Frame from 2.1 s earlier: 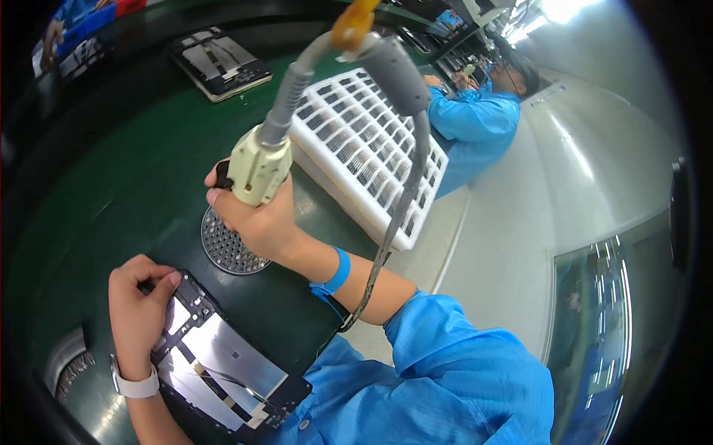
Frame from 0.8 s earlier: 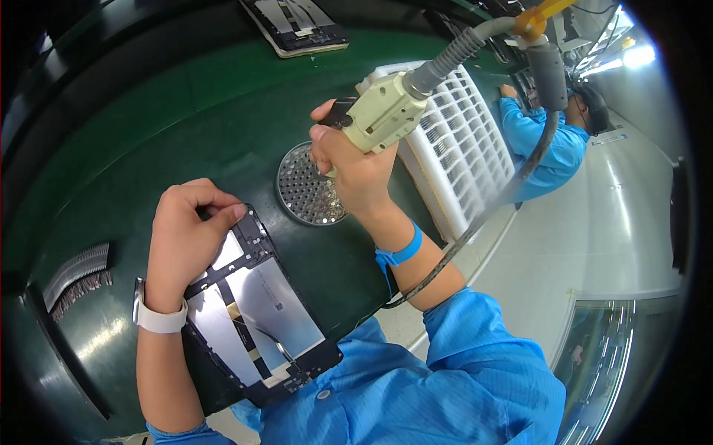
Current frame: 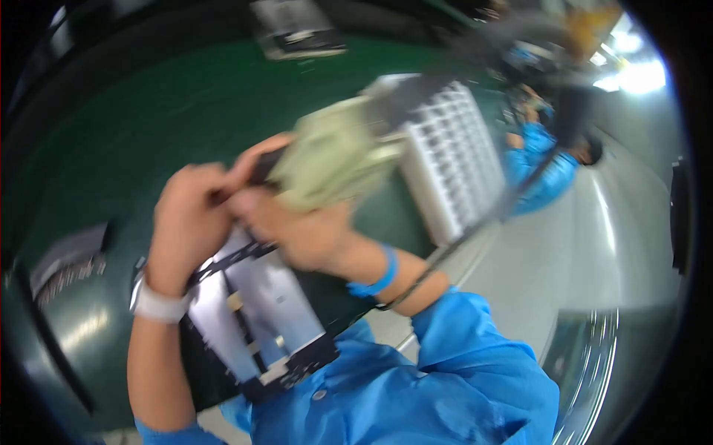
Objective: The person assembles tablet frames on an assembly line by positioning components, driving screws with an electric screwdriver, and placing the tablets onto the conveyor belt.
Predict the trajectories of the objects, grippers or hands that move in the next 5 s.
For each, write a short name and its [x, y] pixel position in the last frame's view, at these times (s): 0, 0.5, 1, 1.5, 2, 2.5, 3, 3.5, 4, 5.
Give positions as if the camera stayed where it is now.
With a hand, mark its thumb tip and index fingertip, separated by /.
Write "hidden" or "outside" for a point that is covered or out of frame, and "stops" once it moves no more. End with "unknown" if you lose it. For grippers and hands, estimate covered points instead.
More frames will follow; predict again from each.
cream electric screwdriver: [332, 154] [250, 195] [259, 157] [424, 133] [430, 134] [421, 134] [414, 141] [411, 148] [408, 152] [410, 145]
black tablet frame with silver panel: [258, 311] [280, 329] [289, 335] [260, 310] [254, 298] [251, 302] [222, 237] [143, 111] [71, 80] [36, 113]
black tablet frame with silver panel: [296, 27] [296, 27] [296, 27] [296, 27] [296, 27] [296, 27] [296, 27] [296, 27] [296, 27] [200, 44]
left hand: [243, 202]/[240, 195] [225, 207]/[210, 171] [222, 203]/[216, 181] [244, 203]/[243, 197] [275, 285]/[254, 237] [273, 302]/[255, 260] [295, 312]/[293, 277] [191, 176]/[187, 138] [86, 125]/[92, 113] [164, 59]/[150, 54]
right hand: [241, 196]/[246, 167] [225, 221]/[219, 204] [216, 204]/[228, 157] [338, 144]/[347, 121] [348, 142]/[360, 118] [344, 142]/[354, 118] [347, 146]/[358, 122] [350, 152]/[365, 126] [355, 156]/[370, 129] [360, 147]/[376, 126]

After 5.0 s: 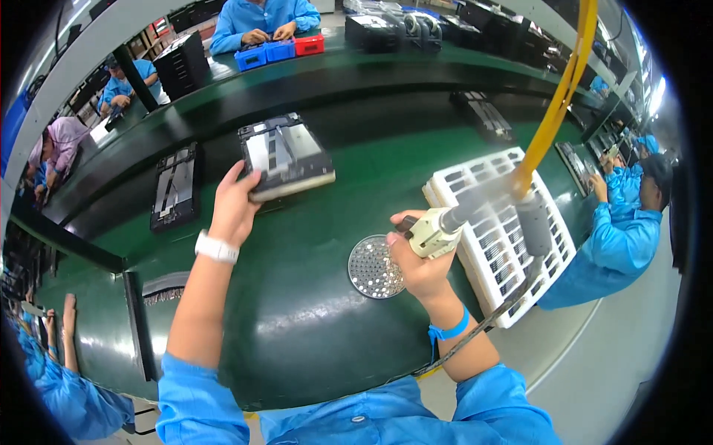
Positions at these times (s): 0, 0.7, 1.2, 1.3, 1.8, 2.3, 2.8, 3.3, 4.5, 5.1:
cream electric screwdriver: [432, 234] [438, 229] [434, 223] [427, 227] [409, 235] [404, 233] [430, 233] [427, 237] [416, 224] [367, 232]
black tablet frame with silver panel: [285, 155] [289, 259] [290, 263] [291, 263] [289, 265] [287, 264] [286, 263] [295, 263] [315, 358] [315, 359]
left hand: [257, 170]/[249, 161] [333, 320]/[330, 293] [286, 331]/[265, 295] [282, 335]/[261, 303] [281, 335]/[260, 304] [282, 332]/[259, 304] [218, 283]/[214, 267] [289, 205]/[286, 197] [323, 284]/[322, 280] unknown
right hand: [389, 239]/[401, 221] [384, 239]/[400, 214] [378, 241]/[383, 223] [374, 243]/[376, 226] [362, 254]/[363, 240] [356, 252]/[358, 239] [380, 246]/[382, 228] [376, 249]/[385, 229] [356, 244]/[358, 223] [318, 260]/[318, 244]

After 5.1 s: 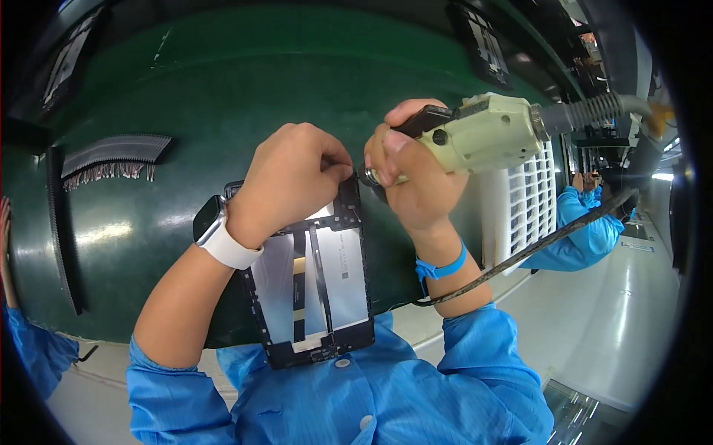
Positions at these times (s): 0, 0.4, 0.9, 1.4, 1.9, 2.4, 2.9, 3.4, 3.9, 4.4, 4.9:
cream electric screwdriver: [485, 133] [474, 136] [503, 132] [491, 140] [536, 164] [488, 171] [470, 188] [508, 169] [513, 174] [475, 169] [458, 142]
black tablet frame with silver panel: [309, 276] [308, 276] [315, 273] [316, 274] [318, 275] [307, 275] [297, 306] [303, 279] [256, 12] outside outside
black tablet frame with silver panel: [486, 44] [486, 44] [486, 44] [486, 44] [486, 44] [486, 44] [486, 44] [486, 44] [486, 44] [486, 44] [453, 20]
right hand: [384, 140]/[393, 117] [371, 140]/[385, 116] [429, 123]/[437, 106] [413, 132]/[424, 120] [441, 141]/[452, 114] [372, 180]/[382, 151] [379, 188]/[388, 165] [451, 153]/[460, 140] [460, 155]/[471, 142] [435, 159]/[450, 142] [449, 143]/[463, 126]

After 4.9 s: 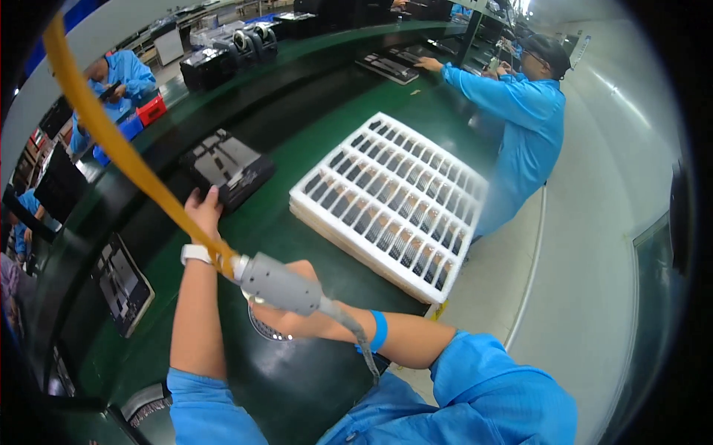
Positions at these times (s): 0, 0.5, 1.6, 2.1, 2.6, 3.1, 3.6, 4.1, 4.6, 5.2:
cream electric screwdriver: [258, 291] [292, 274] [289, 267] [293, 266] [309, 261] [320, 255] [312, 266] [314, 268] [319, 255] [326, 257]
black tablet frame with silver panel: [226, 167] [231, 168] [199, 329] [206, 333] [211, 337] [213, 339] [213, 336] [227, 336] [240, 338] [273, 390]
left hand: [212, 185]/[200, 186] [258, 201]/[223, 180] [195, 381]/[178, 360] [240, 389]/[207, 369] [248, 392]/[216, 379] [170, 384]/[158, 372] [173, 325]/[163, 313] [199, 265]/[190, 257] [211, 270]/[206, 263] [241, 324]/[237, 321]
right hand: [255, 297]/[248, 283] [257, 296]/[259, 274] [258, 301]/[253, 286] [263, 299]/[258, 288] [268, 296]/[264, 271] [280, 286]/[277, 265] [268, 297]/[264, 276] [271, 298]/[270, 279] [282, 284]/[276, 262] [286, 284]/[279, 262]

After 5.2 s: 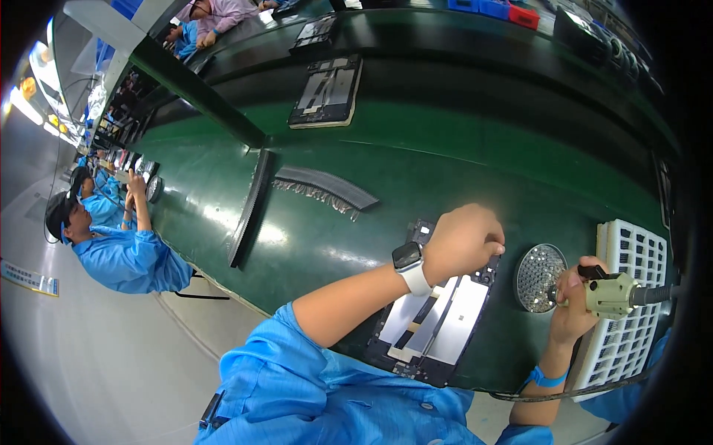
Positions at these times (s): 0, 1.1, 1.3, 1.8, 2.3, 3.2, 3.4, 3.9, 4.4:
cream electric screwdriver: [609, 296] [597, 313] [600, 310] [622, 276] [587, 250] [582, 250] [614, 256] [607, 244] [604, 241]
black tablet frame with silver panel: [435, 309] [434, 323] stops
left hand: [497, 249]/[496, 243] [493, 265]/[495, 256] [497, 265]/[498, 258] [489, 257]/[492, 251] [490, 255]/[493, 251] [492, 257]/[492, 257] [488, 254]/[491, 252] stops
right hand: [572, 275]/[584, 258] [607, 306]/[607, 283] [608, 301]/[608, 275] [565, 257]/[570, 227] [527, 236]/[537, 220] [521, 235]/[532, 222] [560, 237]/[561, 213] [566, 226]/[572, 216] [561, 226]/[568, 217]

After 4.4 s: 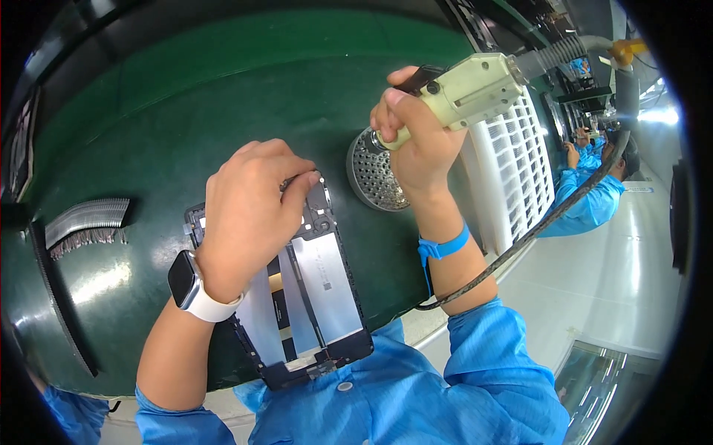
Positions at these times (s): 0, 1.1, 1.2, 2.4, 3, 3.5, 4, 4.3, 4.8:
cream electric screwdriver: [470, 91] [451, 160] [458, 165] [473, 155] [455, 143] [450, 137] [444, 139] stops
black tablet frame with silver panel: [292, 289] [291, 287] [295, 286] [285, 288] [281, 284] [288, 288] [272, 272] [241, 214] [186, 50]
left hand: [304, 176]/[304, 169] [308, 175]/[311, 172] [311, 175]/[315, 171] [317, 200]/[310, 170] [315, 194]/[308, 168] [314, 193]/[307, 168] [334, 351]/[323, 320] [305, 294]/[291, 262] [227, 102]/[217, 71]
right hand: [392, 93]/[397, 79] [319, 186]/[325, 150] [322, 186]/[329, 151] [406, 154]/[423, 126] [399, 146]/[414, 123] [400, 140]/[413, 117] [398, 142]/[406, 125] stops

